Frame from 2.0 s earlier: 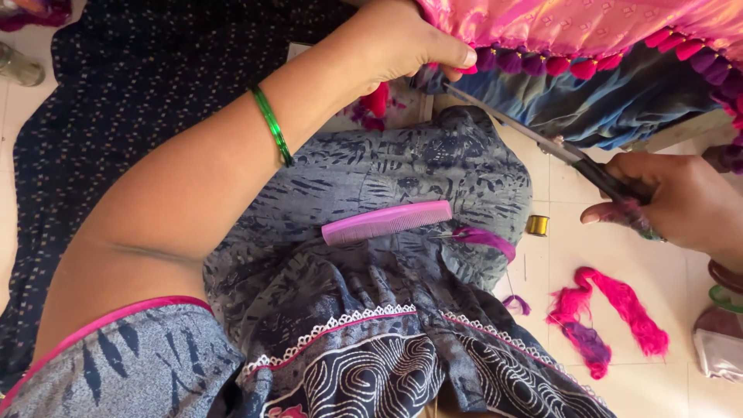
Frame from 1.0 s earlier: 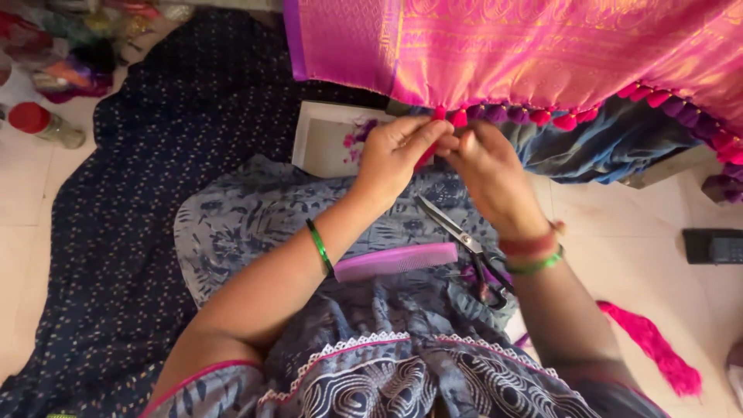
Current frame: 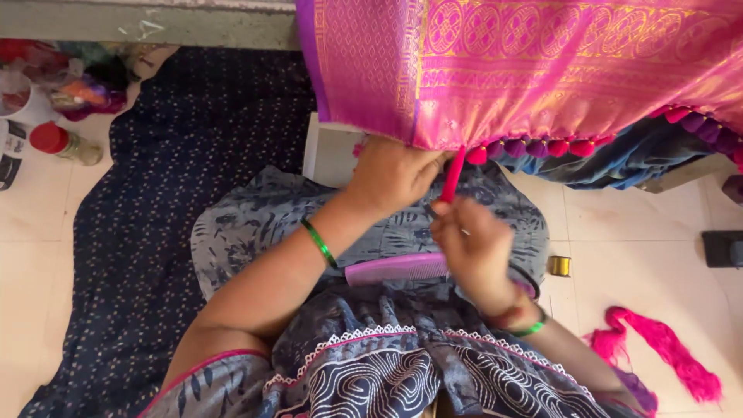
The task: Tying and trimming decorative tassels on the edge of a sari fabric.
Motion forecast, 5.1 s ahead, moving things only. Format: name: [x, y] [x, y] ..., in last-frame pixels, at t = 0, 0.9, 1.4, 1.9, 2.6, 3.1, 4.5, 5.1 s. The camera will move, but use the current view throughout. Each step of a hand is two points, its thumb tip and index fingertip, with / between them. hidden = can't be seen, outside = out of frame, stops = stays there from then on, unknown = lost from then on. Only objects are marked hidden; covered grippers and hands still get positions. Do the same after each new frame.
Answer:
pink and gold sari with tassels: [522, 70] [541, 50] [550, 49] [544, 49] [516, 61] [513, 72] [521, 44] [520, 53]
pink thread bundle on a needle: [452, 180] [436, 193] [428, 197] [429, 189] [444, 145] [445, 185] [432, 174] [423, 181]
left hand: [438, 163]/[450, 147] [449, 164]/[450, 169] [450, 167]/[458, 166] [448, 161]/[452, 159] [430, 133]/[442, 133] [444, 159]/[458, 161] [441, 160]/[450, 156] [438, 148]/[439, 148]
right hand: [445, 207]/[439, 212] [461, 168]/[444, 171] outside/[730, 142] unknown

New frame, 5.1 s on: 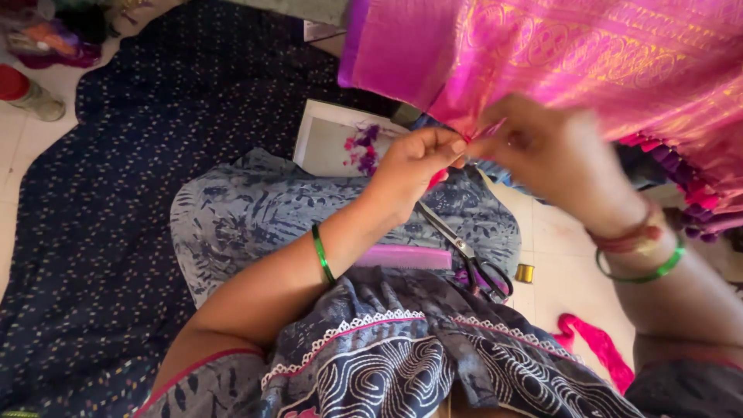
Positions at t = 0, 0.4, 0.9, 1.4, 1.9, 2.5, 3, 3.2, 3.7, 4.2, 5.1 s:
pink and gold sari with tassels: [551, 64] [546, 72] [555, 74] [564, 66] [553, 64] [530, 74] [526, 78] [539, 79] [542, 81] [537, 84] [531, 82]
pink thread bundle on a needle: [438, 178] [438, 179] [438, 181] [440, 155] [443, 180] [422, 185] [443, 149] [466, 156] [456, 170] [459, 170] hidden
left hand: [457, 147]/[457, 147] [453, 148]/[453, 144] [456, 151]/[451, 149] [463, 152]/[464, 144] [460, 150]/[462, 144] [440, 145]/[445, 141] [452, 151]/[450, 148] [457, 157]/[455, 153] [453, 146]/[450, 143] [443, 150]/[437, 142] [459, 164]/[459, 155]
right hand: [488, 133]/[488, 124] [491, 167]/[481, 160] [490, 131]/[487, 120] [484, 141]/[464, 124] [489, 144]/[486, 141] [471, 151]/[479, 140] [478, 158]/[488, 150] [477, 154]/[474, 150] [473, 153]/[472, 162] [470, 153]/[470, 161] [492, 156]/[490, 151]

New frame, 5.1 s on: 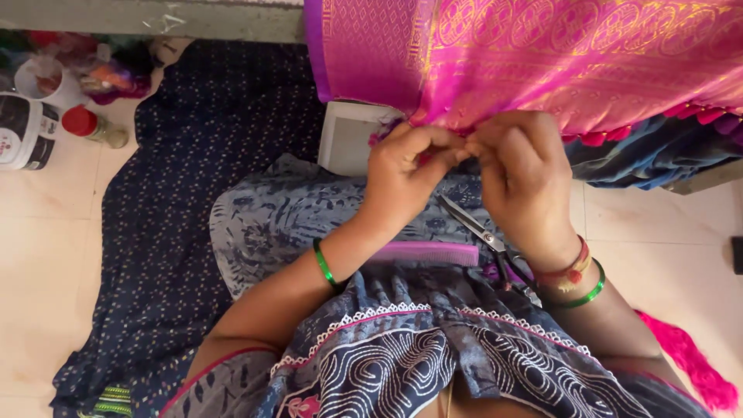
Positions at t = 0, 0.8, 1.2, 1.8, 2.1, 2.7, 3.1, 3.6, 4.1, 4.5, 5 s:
pink and gold sari with tassels: [522, 60] [525, 61] [523, 65] [528, 71] [523, 73] [520, 66] [511, 68] [516, 70] [515, 63] [524, 62] [515, 76]
pink thread bundle on a needle: hidden [463, 159] [440, 178] [456, 181] [462, 170] [462, 170] [453, 173] [444, 176] [426, 143] [462, 184] [462, 184]
thin gold thread strand: hidden hidden hidden hidden [475, 152] [468, 141] [475, 146] [447, 131] [462, 155] [487, 145] [457, 144]
left hand: [459, 155]/[457, 146] [457, 157]/[455, 153] [456, 175]/[456, 171] [462, 158]/[494, 120] [450, 166]/[463, 148] [449, 127]/[439, 132] [458, 150]/[459, 142] [445, 145]/[445, 145] [452, 148]/[444, 145] [461, 141]/[454, 137] [442, 151]/[436, 150]
right hand: [486, 144]/[481, 139] [474, 162]/[477, 147] [484, 134]/[488, 134] [480, 167]/[482, 159] [484, 160]/[491, 154] [505, 152]/[479, 142] [476, 164]/[476, 153] [466, 144]/[458, 132] [478, 152]/[470, 137] [506, 144]/[517, 139] [470, 164]/[470, 161]

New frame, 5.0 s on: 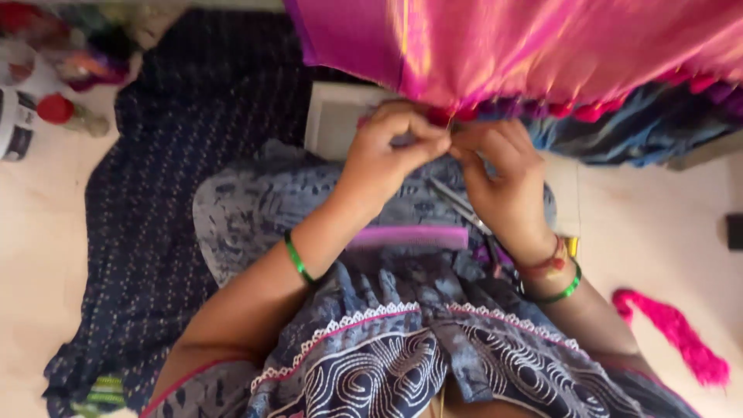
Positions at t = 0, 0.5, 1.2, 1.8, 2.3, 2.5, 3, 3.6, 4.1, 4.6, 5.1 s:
black-handled scissors: [479, 225] [483, 222] [486, 242] [494, 227] [531, 207] [515, 184] [564, 163] [524, 115] [491, 109] [494, 140] [485, 214]
pink and gold sari with tassels: [511, 49] hidden hidden [516, 90] [492, 51] [492, 45] [509, 31] [520, 27] [521, 26] [521, 33] [521, 33]
pink thread bundle on a needle: [439, 117] [425, 135] [419, 146] [426, 97] [421, 143] [417, 130] [410, 101] [424, 130] [430, 126] [422, 147] [361, 217]
thin gold thread strand: [450, 124] hidden hidden [435, 102] [427, 102] [422, 102] hidden hidden hidden hidden hidden
left hand: [435, 132]/[429, 131] [422, 116]/[416, 120] [425, 111]/[393, 133] [431, 112]/[420, 116] [416, 109]/[410, 116] [413, 110]/[407, 116] [434, 74]/[437, 63] [432, 98]/[446, 100] [435, 101]/[445, 98] [424, 132]/[433, 136] [348, 222]/[360, 225]
right hand: [464, 144]/[463, 142] [518, 261]/[516, 244] [513, 284]/[518, 268] [547, 269]/[525, 260] [568, 270]/[562, 258] [549, 246]/[546, 242] [585, 234]/[612, 219] [557, 178]/[584, 138] [517, 184]/[556, 134] [527, 195]/[562, 164] [523, 243]/[519, 231]

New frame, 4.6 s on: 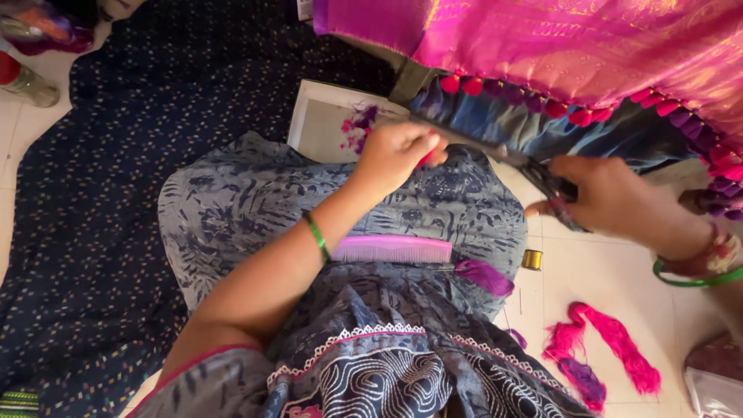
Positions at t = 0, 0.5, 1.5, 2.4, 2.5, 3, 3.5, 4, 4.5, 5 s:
black-handled scissors: [509, 157] [470, 224] [535, 253] stops
pink and gold sari with tassels: [540, 46] [540, 46] [540, 46] [564, 77] [561, 80] [557, 87] [568, 85] [555, 56] [553, 55] [522, 69]
pink thread bundle on a needle: [427, 153] [352, 217] [571, 154] [447, 207] [437, 199] [459, 200] [453, 192] [454, 176] [456, 159] [482, 111]
left hand: [432, 138]/[439, 143] [339, 221]/[350, 225] [478, 176]/[482, 141] [466, 144]/[471, 152] [461, 153]/[468, 157] [464, 179]/[472, 163] [477, 170]/[477, 167] [470, 146]/[459, 176] [454, 125]/[472, 136] [453, 110]/[474, 120]
right hand: [528, 213]/[562, 187] [505, 256]/[500, 245] [517, 158]/[525, 155] [480, 188]/[480, 190] [480, 184]/[472, 183] [477, 181]/[472, 174] [475, 176]/[472, 170] [543, 170]/[554, 157] [526, 119]/[522, 122] [670, 15]/[662, 17]

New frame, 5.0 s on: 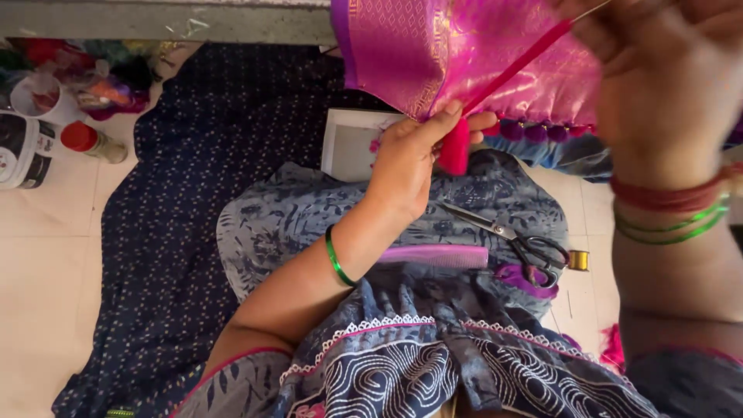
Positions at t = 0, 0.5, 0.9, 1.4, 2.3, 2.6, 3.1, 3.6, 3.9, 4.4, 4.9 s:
pink plastic comb: [431, 255] [431, 255] [431, 255] [431, 255] [436, 225] [541, 117] [537, 145] [547, 139] [540, 146] [523, 178] [588, 154]
pink and gold sari with tassels: [517, 60] [526, 53] [527, 42] [527, 71] [538, 75] [538, 70] [550, 60] [543, 64] [544, 65] [536, 70] [541, 60]
pink thread bundle on a needle: [476, 104] [522, 122] [450, 139] [452, 159] [441, 123] [420, 145] [449, 120] [447, 123] [450, 127] [442, 143] [442, 134]
left hand: [451, 109]/[475, 115] [456, 135]/[462, 131] [449, 129]/[463, 140] [449, 109]/[444, 97] [450, 84]/[455, 89] [458, 89]/[464, 89] [462, 91]/[464, 91] [461, 96]/[465, 93] [464, 96]/[468, 95] [460, 97]/[463, 99] [460, 100]/[468, 94]

